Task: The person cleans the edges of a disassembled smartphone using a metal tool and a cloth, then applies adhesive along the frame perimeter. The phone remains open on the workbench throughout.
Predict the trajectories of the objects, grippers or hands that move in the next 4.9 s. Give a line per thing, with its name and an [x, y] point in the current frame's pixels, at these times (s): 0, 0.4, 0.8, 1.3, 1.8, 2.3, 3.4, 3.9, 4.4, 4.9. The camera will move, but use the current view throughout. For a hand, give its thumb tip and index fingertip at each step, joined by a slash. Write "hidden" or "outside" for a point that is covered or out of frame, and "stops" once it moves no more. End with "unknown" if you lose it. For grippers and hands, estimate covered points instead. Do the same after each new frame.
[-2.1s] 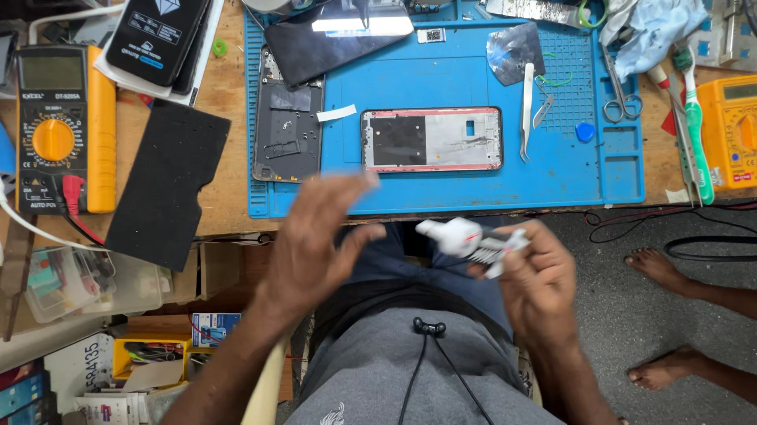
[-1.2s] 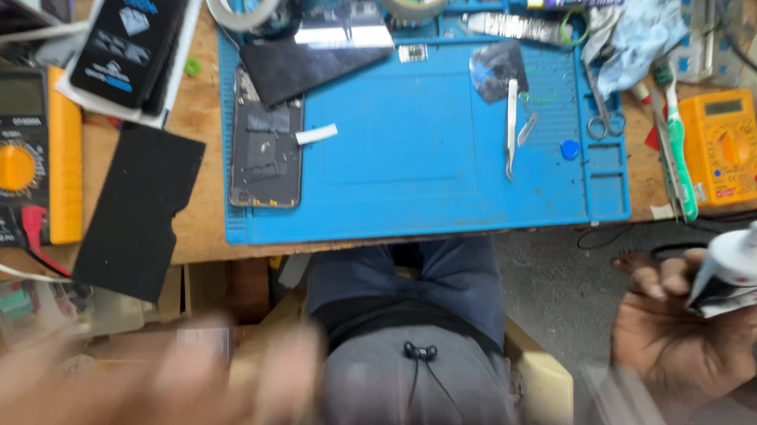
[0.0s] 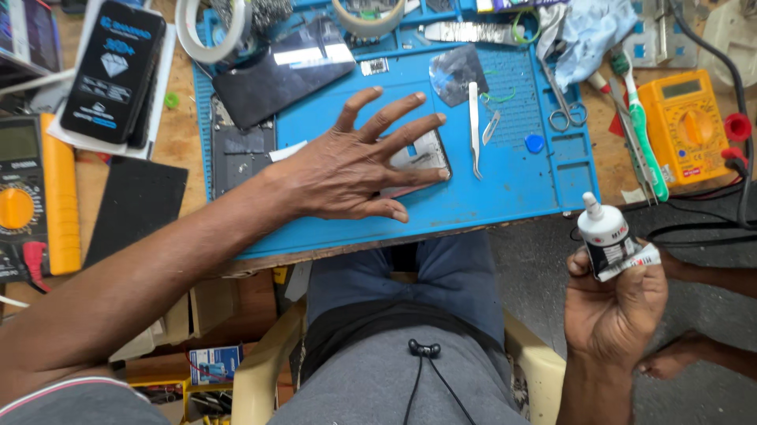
red-edged phone frame: [405, 164] [394, 163] [394, 163] [394, 163] [394, 163] [394, 163] [386, 148] [365, 142] [365, 146] [365, 137]
black and white glue tube: [610, 242] [610, 240] [603, 242] [598, 243] [585, 224] [444, 261] [446, 133] [432, 165] [341, 168] [330, 176]
small white tube cap: [590, 203] [591, 202] [582, 206] [577, 207] [557, 196] hidden hidden [199, 158] stops
left hand: [408, 229]/[440, 179] [394, 203]/[401, 124] [411, 210]/[425, 137] [422, 236]/[441, 166] [327, 245]/[290, 154] [390, 275]/[385, 260] [331, 213]/[282, 122] [218, 146]/[282, 90] [219, 164]/[277, 109] [223, 162]/[279, 104]
right hand: [640, 274]/[620, 257] [643, 274]/[621, 257] [638, 274]/[620, 257] [631, 271]/[614, 253] [610, 251]/[596, 242] [471, 264]/[457, 247] [477, 140]/[472, 135] [448, 188]/[455, 159] [355, 184]/[365, 156] [343, 193]/[344, 161]

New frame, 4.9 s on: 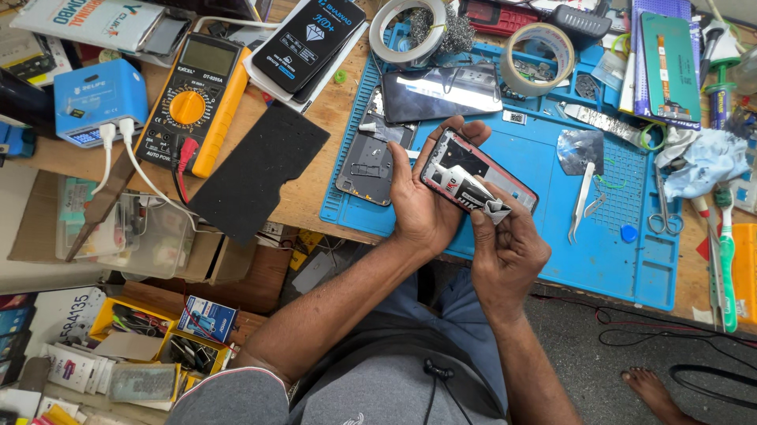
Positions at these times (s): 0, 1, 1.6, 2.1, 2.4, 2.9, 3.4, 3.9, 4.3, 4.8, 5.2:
black and white glue tube: [472, 192] [469, 193] [468, 197] [468, 200] [467, 200] [465, 201] [465, 203] [463, 204] [464, 206] [470, 203] [475, 203]
left hand: [384, 142]/[460, 120] [385, 144]/[462, 124] [386, 145]/[463, 126] [385, 147]/[461, 126] [385, 147]/[461, 127] [383, 147]/[461, 126] [382, 147]/[461, 126] [381, 146]/[461, 126] [380, 147]/[460, 127] [372, 144]/[465, 133] [371, 146]/[471, 137]
right hand: [476, 210]/[492, 185] [472, 215]/[489, 193] [472, 218]/[486, 197] [469, 220]/[485, 198] [469, 220]/[484, 198] [469, 221]/[483, 198] [467, 223]/[481, 202] [466, 225]/[479, 203] [467, 226]/[480, 205] [478, 216]/[487, 194] [484, 215]/[491, 194]

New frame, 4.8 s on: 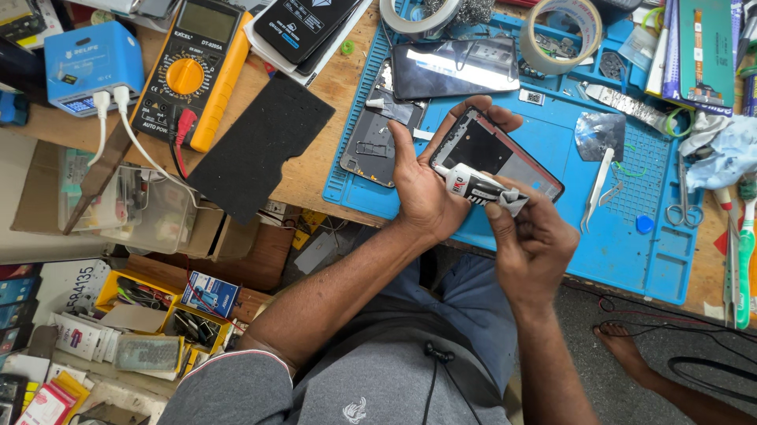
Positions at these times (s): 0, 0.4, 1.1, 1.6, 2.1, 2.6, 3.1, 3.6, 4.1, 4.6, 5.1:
black and white glue tube: [483, 188] [488, 188] [491, 191] [495, 193] [499, 198] [504, 203] [509, 209] [519, 215] [527, 220] [533, 225] [540, 228]
right hand: [491, 202]/[503, 179] [498, 201]/[506, 179] [499, 202]/[511, 182] [502, 204]/[512, 183] [506, 207]/[517, 188] [511, 213]/[522, 194] [516, 219]/[528, 200] [525, 225]/[537, 205] [534, 231]/[546, 211] [540, 233]/[552, 214] [547, 237]/[559, 218]

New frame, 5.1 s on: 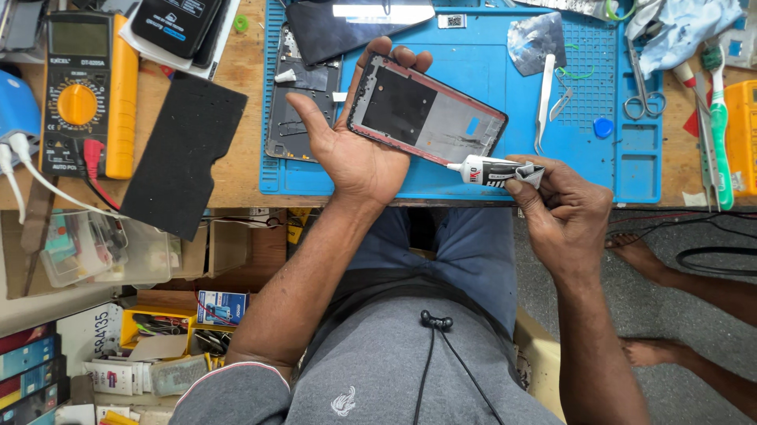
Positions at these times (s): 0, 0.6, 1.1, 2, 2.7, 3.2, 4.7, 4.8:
red-edged phone frame: [428, 113] [426, 114] [426, 113] [419, 109] [445, 85] [440, 107] [440, 117] [440, 117]
black and white glue tube: [499, 172] [504, 174] [509, 175] [513, 180] [512, 168] [580, 88] [460, 48] [460, 48]
left hand: [280, 98]/[383, 58] [280, 101]/[382, 58] [282, 98]/[382, 56] [277, 85]/[379, 48] outside/[460, 14] [306, 40]/[422, 12] [316, 69]/[418, 32] [317, 68]/[419, 32]
right hand: [509, 180]/[516, 156] [514, 184]/[520, 159] [518, 183]/[526, 160] [523, 190]/[526, 165] [531, 179]/[521, 151] [590, 96]/[598, 65] [475, 57]/[473, 33] [476, 55]/[474, 32]

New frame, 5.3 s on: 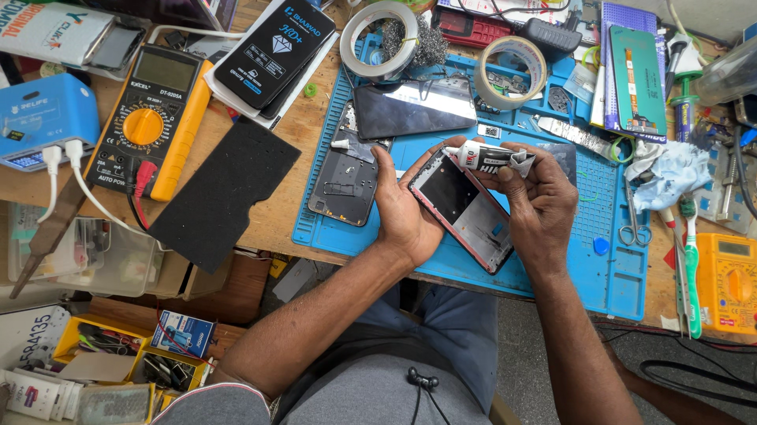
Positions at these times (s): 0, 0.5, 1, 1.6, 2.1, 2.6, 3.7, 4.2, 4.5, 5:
red-edged phone frame: [465, 210] [466, 210] [465, 208] [461, 208] [460, 208] [456, 207] [452, 202] [451, 200] stops
black and white glue tube: [491, 159] [493, 158] [492, 157] [482, 172] [486, 183] [493, 192] [506, 208] [513, 218] [517, 222] [525, 231]
left hand: [369, 146]/[459, 141] [379, 148]/[461, 142] [381, 147]/[458, 142] [383, 147]/[455, 142] [380, 148]/[453, 141] [376, 147]/[450, 142] [367, 140]/[444, 136] [365, 138]/[442, 136] stops
right hand: [502, 169]/[502, 149] [502, 168]/[502, 150] [498, 167]/[503, 150] [484, 186]/[496, 164] [489, 195]/[502, 174] [495, 206]/[508, 185] [509, 223]/[522, 203] [514, 231]/[530, 213] [518, 235]/[533, 215] [526, 243]/[541, 225]

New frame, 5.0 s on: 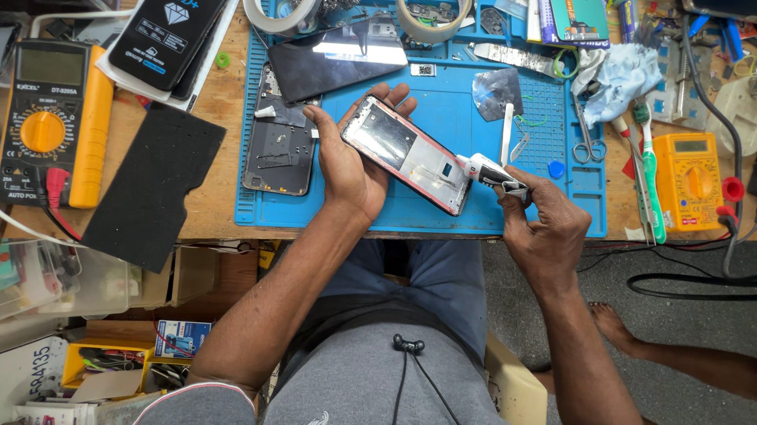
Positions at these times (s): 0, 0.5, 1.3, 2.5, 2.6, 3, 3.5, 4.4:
red-edged phone frame: [407, 155] [404, 153] [426, 147] [459, 148] [459, 147] [459, 144] [462, 145] [425, 152]
black and white glue tube: [496, 176] [500, 181] [505, 188] [501, 211] [501, 212] [497, 220] [496, 231] [562, 238]
left hand: [302, 107]/[384, 88] [298, 110]/[380, 88] [328, 122]/[419, 87] [392, 137]/[463, 90] [393, 137]/[463, 90] [391, 140]/[465, 91] [402, 142]/[467, 91] [295, 83]/[396, 83]
right hand: [498, 188]/[510, 166] [504, 194]/[515, 172] [508, 202]/[521, 182] [501, 225]/[516, 205] [501, 227]/[514, 206] [501, 235]/[513, 215] [498, 244]/[508, 225] [571, 250]/[575, 238]

